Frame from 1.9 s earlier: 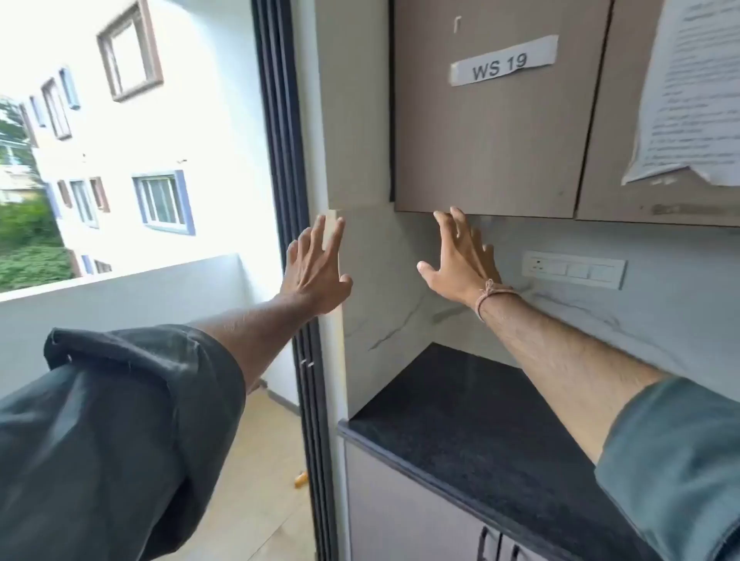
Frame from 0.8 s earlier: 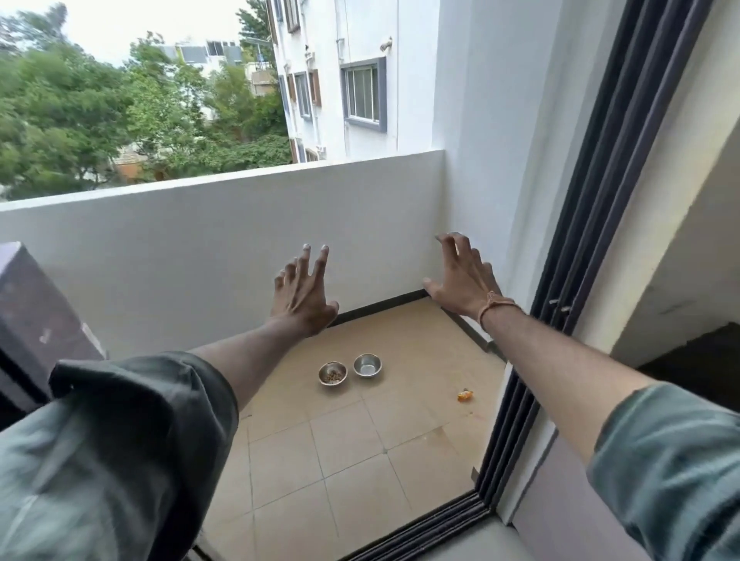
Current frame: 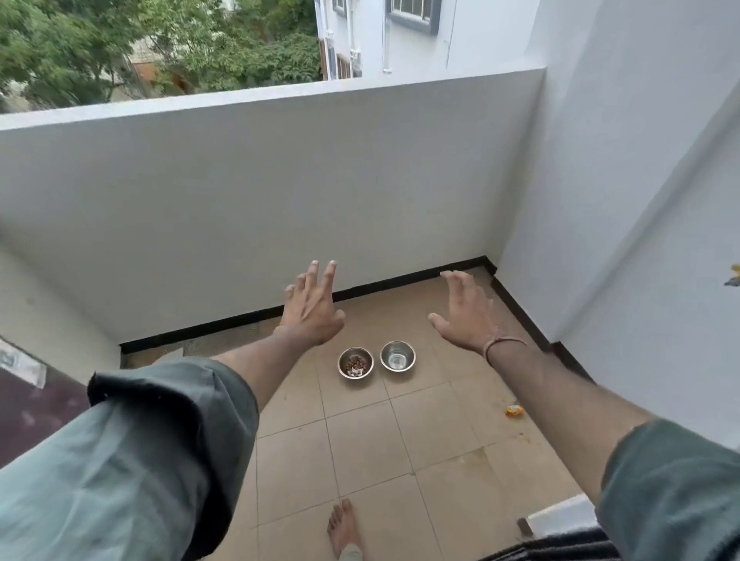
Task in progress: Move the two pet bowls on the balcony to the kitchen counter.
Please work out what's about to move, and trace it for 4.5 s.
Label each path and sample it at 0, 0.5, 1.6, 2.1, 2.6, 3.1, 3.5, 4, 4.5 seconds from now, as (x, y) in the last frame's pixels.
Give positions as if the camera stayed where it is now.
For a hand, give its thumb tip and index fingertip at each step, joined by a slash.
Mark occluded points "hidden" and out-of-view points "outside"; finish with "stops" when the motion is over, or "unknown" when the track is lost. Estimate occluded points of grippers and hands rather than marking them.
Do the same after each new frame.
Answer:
steel bowl with kibble: (355, 364) (355, 364) (356, 362) (356, 373) (357, 320) (373, 249) (382, 187) (423, 115) (491, 84)
steel water bowl: (398, 356) (398, 356) (396, 354) (401, 365) (405, 320) (428, 264) (443, 206) (495, 145) (587, 109)
left hand: (336, 311)/(330, 261) (343, 280)/(341, 249) (351, 352)/(339, 346) (352, 378)/(347, 376) (348, 324)/(346, 320) (357, 254)/(357, 250) (361, 191)/(362, 191) (394, 115)/(399, 118) (446, 75)/(453, 84)
right hand: (430, 318)/(444, 278) (407, 285)/(416, 262) (403, 351)/(406, 337) (412, 360)/(415, 358) (417, 316)/(417, 315) (444, 262)/(443, 260) (461, 206)/(462, 208) (527, 150)/(526, 150) (637, 117)/(639, 124)

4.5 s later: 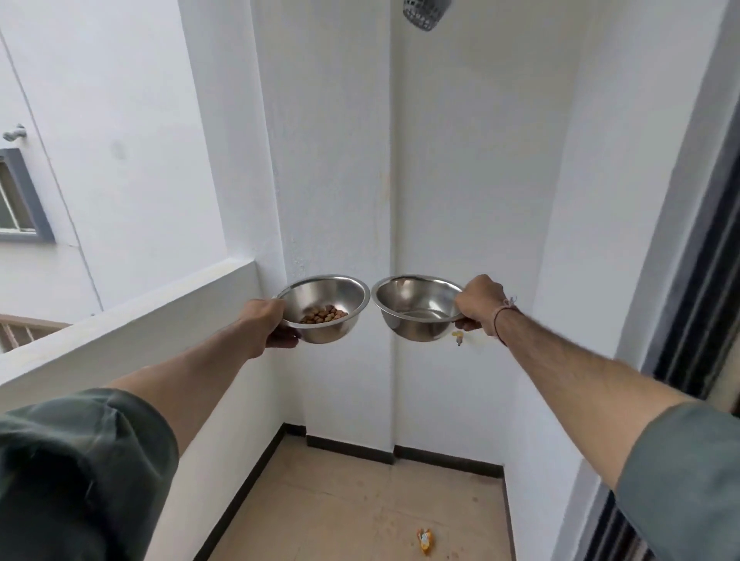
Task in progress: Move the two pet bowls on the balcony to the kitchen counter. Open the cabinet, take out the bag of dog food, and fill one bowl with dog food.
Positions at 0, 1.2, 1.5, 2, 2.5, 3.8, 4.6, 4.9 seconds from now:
steel bowl with kibble: (323, 309) (685, 408) outside outside outside outside stops
steel water bowl: (420, 307) outside outside outside outside outside stops
left hand: (281, 318)/(291, 322) (618, 379)/(618, 394) (736, 407)/(723, 412) outside outside outside outside outside
right hand: (463, 305)/(460, 306) outside outside outside outside outside outside outside

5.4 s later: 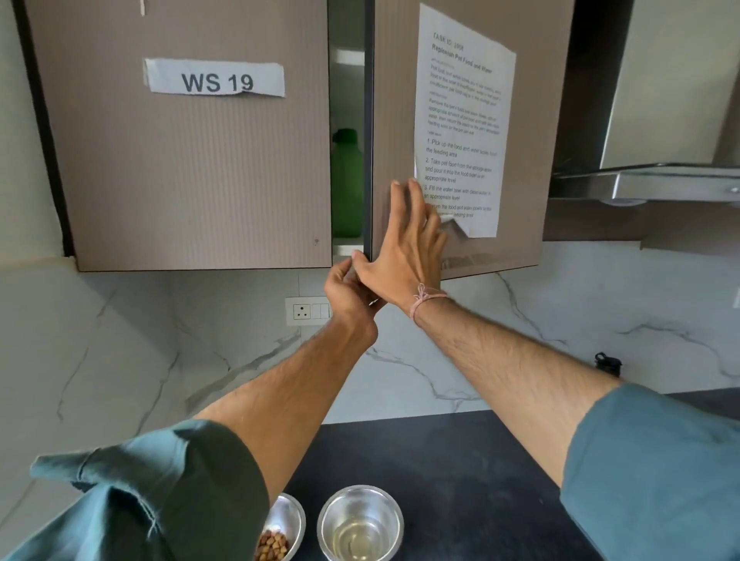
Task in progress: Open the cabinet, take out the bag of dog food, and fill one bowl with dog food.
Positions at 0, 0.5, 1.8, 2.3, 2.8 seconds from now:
cabinet door with instruction sheet: (465, 136) (566, 107) outside (578, 165) (578, 165)
left hand: (354, 269)/(367, 266) (525, 278)/(548, 270) (634, 282)/(637, 286) (370, 272)/(367, 283) (270, 261)/(284, 264)
right hand: (353, 254)/(398, 189) (518, 275)/(567, 175) (715, 278)/(707, 198) (445, 267)/(441, 213) (332, 264)/(336, 231)

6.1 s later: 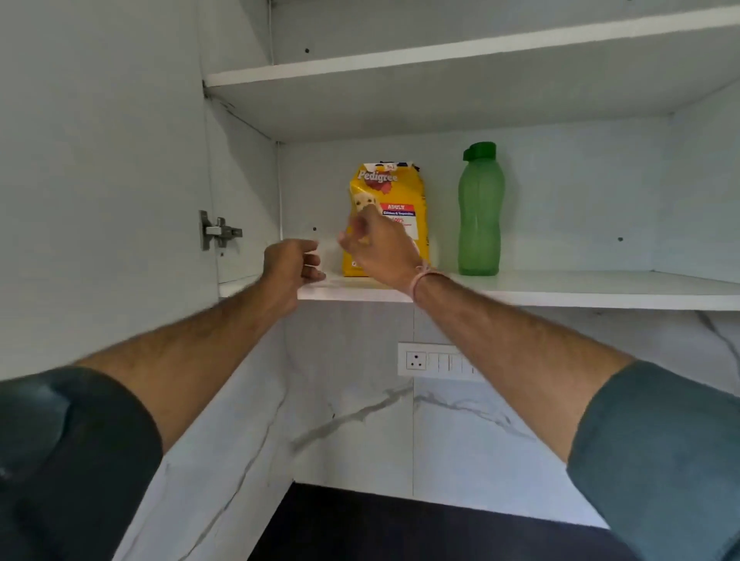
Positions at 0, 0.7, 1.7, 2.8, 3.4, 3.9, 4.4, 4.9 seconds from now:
yellow Pedigree dog food bag: (388, 217) (388, 221) (367, 209) (308, 543) outside (234, 543) (255, 533) (246, 549)
left hand: (315, 252)/(318, 252) (385, 261)/(369, 249) (358, 274)/(346, 245) (266, 555)/(329, 553) (272, 551)/(310, 558) unknown
right hand: (339, 235)/(355, 231) (391, 264)/(409, 249) (383, 275)/(387, 252) outside outside/(356, 536) outside/(283, 531) outside/(282, 546) outside

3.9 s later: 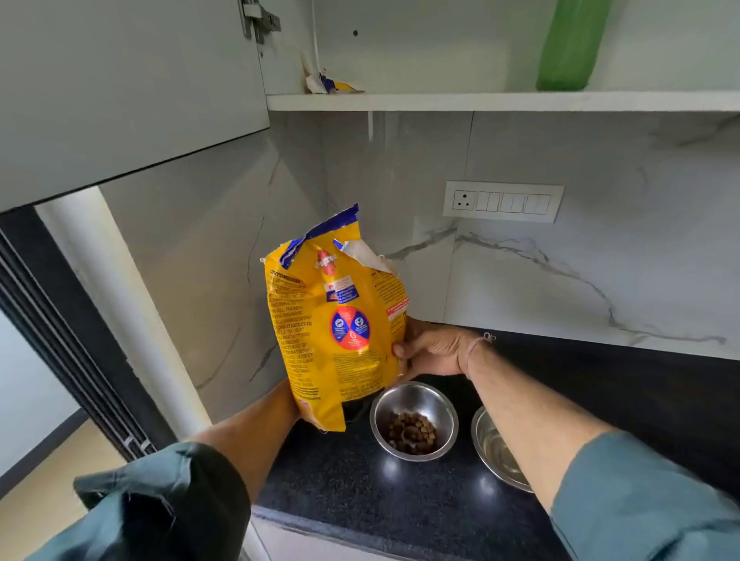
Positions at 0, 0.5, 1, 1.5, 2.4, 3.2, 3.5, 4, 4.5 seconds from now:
yellow Pedigree dog food bag: (336, 324) (334, 329) (333, 337) (333, 359) (344, 369) (356, 362) stops
right hand: (390, 363)/(363, 326) (369, 366)/(359, 338) (344, 383)/(365, 350) (331, 410)/(361, 370) (325, 423)/(344, 392) (346, 408)/(351, 388) stops

